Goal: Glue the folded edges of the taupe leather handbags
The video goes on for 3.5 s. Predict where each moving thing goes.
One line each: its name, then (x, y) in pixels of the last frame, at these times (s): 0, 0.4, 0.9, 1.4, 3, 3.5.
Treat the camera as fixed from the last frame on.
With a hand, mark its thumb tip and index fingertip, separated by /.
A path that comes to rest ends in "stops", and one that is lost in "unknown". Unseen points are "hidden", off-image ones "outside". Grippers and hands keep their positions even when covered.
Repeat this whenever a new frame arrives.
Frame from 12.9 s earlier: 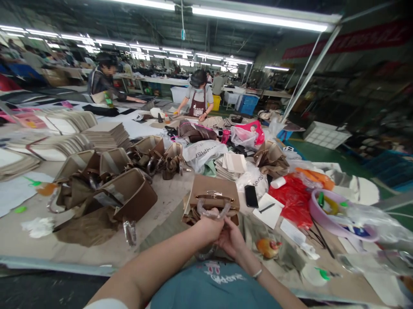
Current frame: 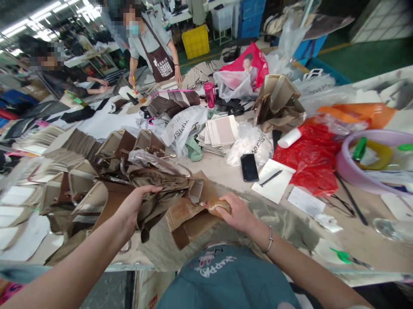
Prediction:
taupe leather handbag with wrapped handles: hidden (163, 187) (161, 190) (164, 186) (176, 171) (176, 171)
amber glue squeeze bottle: (218, 207) (221, 206) (217, 207) (217, 207) (225, 185) (227, 171)
right hand: (220, 209)/(219, 203) (222, 213)/(220, 206) (222, 215)/(218, 207) (222, 213)/(218, 207) (227, 191)/(228, 183) (230, 182)/(230, 172)

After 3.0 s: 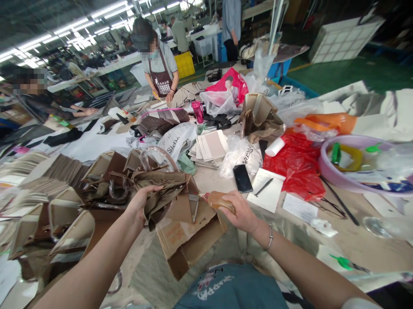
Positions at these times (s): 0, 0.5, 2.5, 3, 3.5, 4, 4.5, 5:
amber glue squeeze bottle: (219, 202) (220, 188) (221, 193) (220, 195) (220, 192) (219, 191) (220, 197) (221, 203)
right hand: (223, 207)/(222, 199) (224, 199)/(222, 189) (223, 200)/(223, 193) (224, 201)/(222, 193) (223, 199)/(223, 192) (223, 197)/(223, 189) (223, 198)/(222, 193) (222, 201)/(223, 196)

